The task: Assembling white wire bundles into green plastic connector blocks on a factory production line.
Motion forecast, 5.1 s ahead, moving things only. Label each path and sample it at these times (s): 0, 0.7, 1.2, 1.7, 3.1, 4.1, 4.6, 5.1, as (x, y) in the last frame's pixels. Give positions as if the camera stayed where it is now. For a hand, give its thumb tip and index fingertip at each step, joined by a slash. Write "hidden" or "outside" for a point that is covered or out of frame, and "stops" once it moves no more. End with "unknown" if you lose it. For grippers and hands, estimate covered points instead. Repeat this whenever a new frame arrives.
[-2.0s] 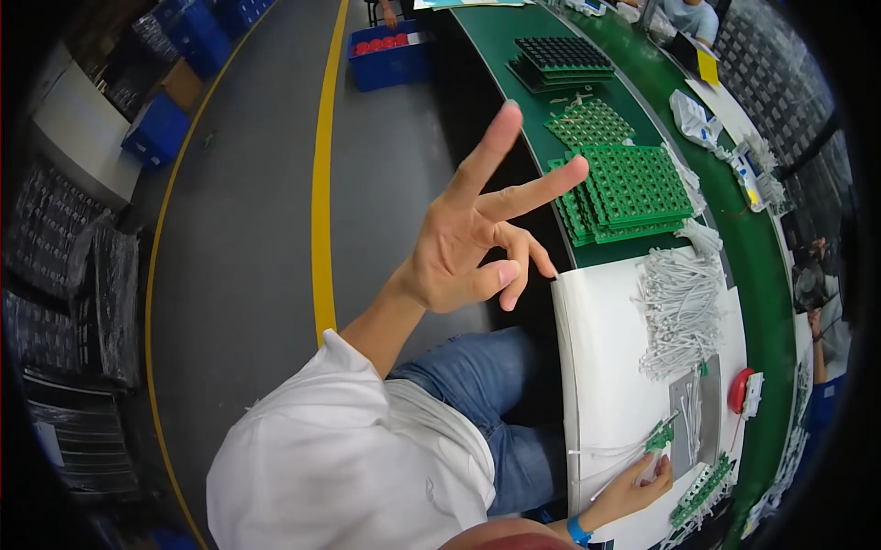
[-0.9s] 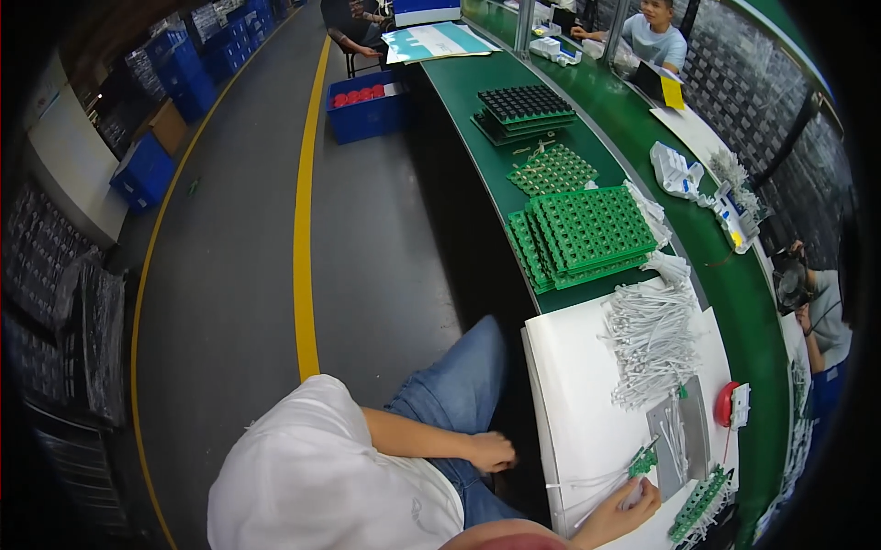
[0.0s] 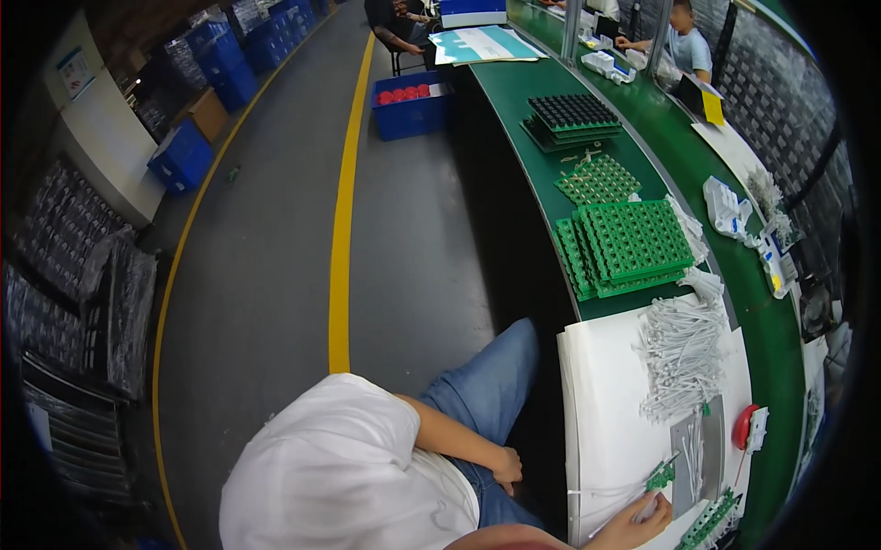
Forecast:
green circuit board strip with white wires: (714, 521) (714, 521) (714, 521) (715, 517) (738, 531) hidden (661, 543) (628, 525)
left hand: (510, 495)/(510, 479) (505, 492)/(521, 479) (506, 493)/(510, 490) (510, 497)/(512, 491) (520, 468)/(517, 461) (640, 536)/(684, 504) (623, 546)/(627, 547) (605, 535)/(617, 530)
right hand: (655, 489)/(660, 494) (668, 527)/(676, 521) (699, 536)/(716, 533) (702, 528)/(719, 523) (734, 530)/(733, 540) unknown

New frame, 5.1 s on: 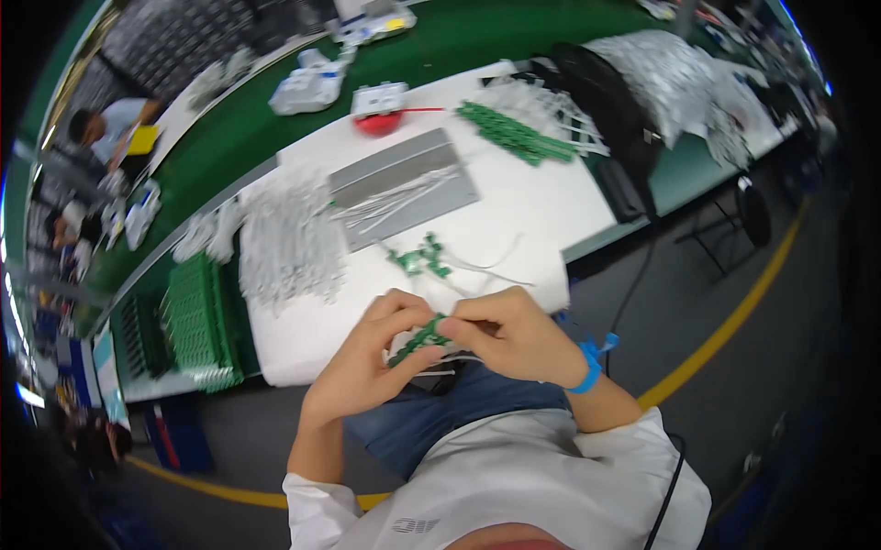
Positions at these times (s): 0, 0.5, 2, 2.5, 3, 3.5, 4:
green circuit board strip with white wires: (420, 340) (443, 340) (366, 336) (397, 337) (390, 329) (401, 317) (419, 315)
left hand: (444, 354)/(443, 333) (457, 350)/(463, 348) (382, 341)/(394, 339) (411, 342)/(421, 345) (383, 300)/(408, 296) (415, 312)/(418, 299) (435, 322)/(441, 325)
right hand: (450, 326)/(464, 339) (460, 315)/(474, 349) (411, 310)/(420, 302) (417, 317)/(432, 335) (450, 221)/(473, 234) (433, 295)/(456, 303) (430, 291)/(462, 304)

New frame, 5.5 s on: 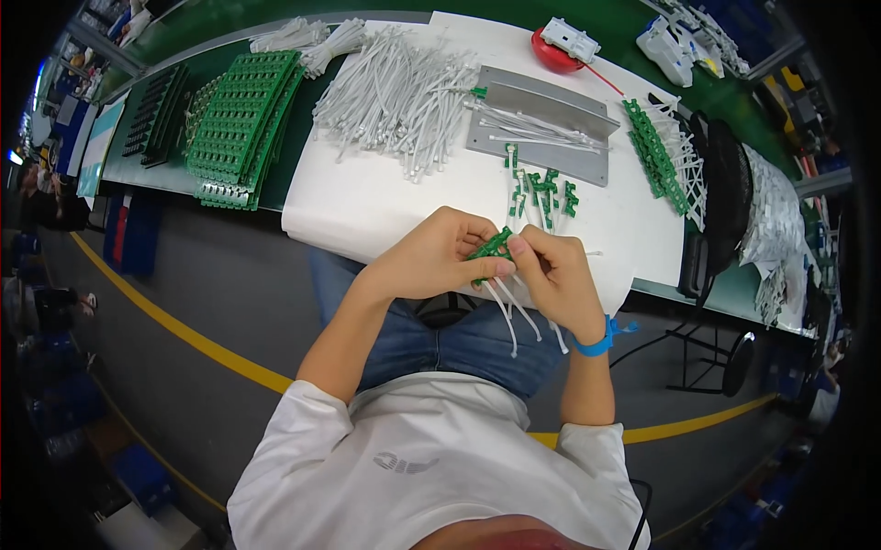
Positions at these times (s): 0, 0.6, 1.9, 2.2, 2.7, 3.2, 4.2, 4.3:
green circuit board strip with white wires: (491, 249) (496, 232) (501, 232) (505, 233) (516, 223) hidden hidden hidden
left hand: (507, 267)/(504, 265) (510, 251)/(512, 247) (498, 243)/(504, 231) (498, 249)/(509, 241) (510, 238)/(519, 231) (497, 202)/(483, 170) (509, 214)/(500, 177) (514, 226)/(510, 190)
right hand: (515, 240)/(523, 259) (559, 194)/(560, 230) (519, 228)/(522, 243) (522, 229)/(520, 247) (538, 211)/(523, 244) (575, 210)/(593, 223) (661, 166)/(680, 164) (656, 170)/(673, 163)

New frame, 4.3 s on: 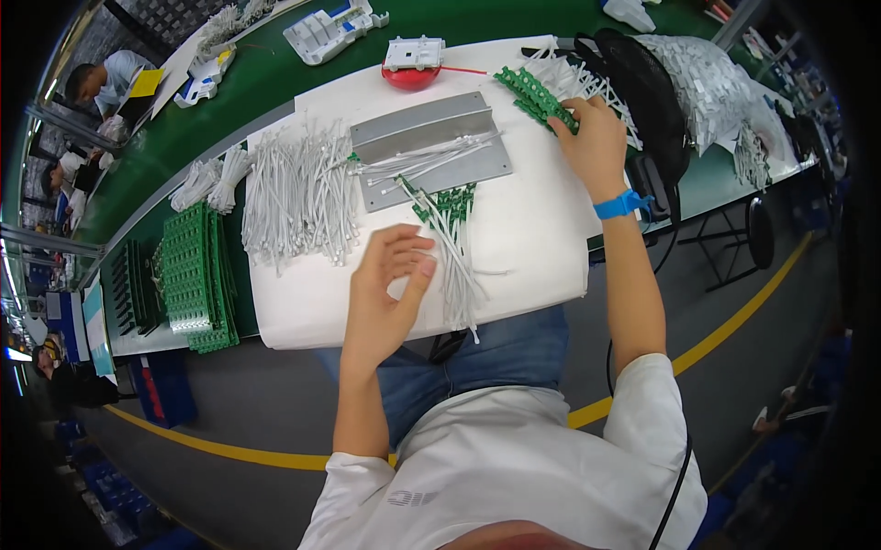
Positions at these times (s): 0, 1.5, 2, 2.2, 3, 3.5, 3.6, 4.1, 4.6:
green circuit board strip with white wires: (544, 99) (427, 334) (435, 335) (411, 303) (432, 290) (431, 275) (429, 274) (437, 272) (439, 273)
left hand: (433, 264)/(417, 233) (449, 333)/(448, 327) (443, 341)/(455, 336) (422, 309)/(437, 302) (453, 296)/(458, 302) (443, 281)/(450, 272) (445, 277)/(453, 272) (448, 275)/(456, 261) (450, 290)/(458, 280)
right hand: (559, 121)/(572, 104) (455, 322)/(473, 332) (469, 195)/(483, 218) (477, 186)/(497, 204) (463, 268)/(484, 294) (478, 217)/(498, 226) (466, 248)/(486, 254) (462, 210)/(478, 219) (456, 267)/(467, 272)

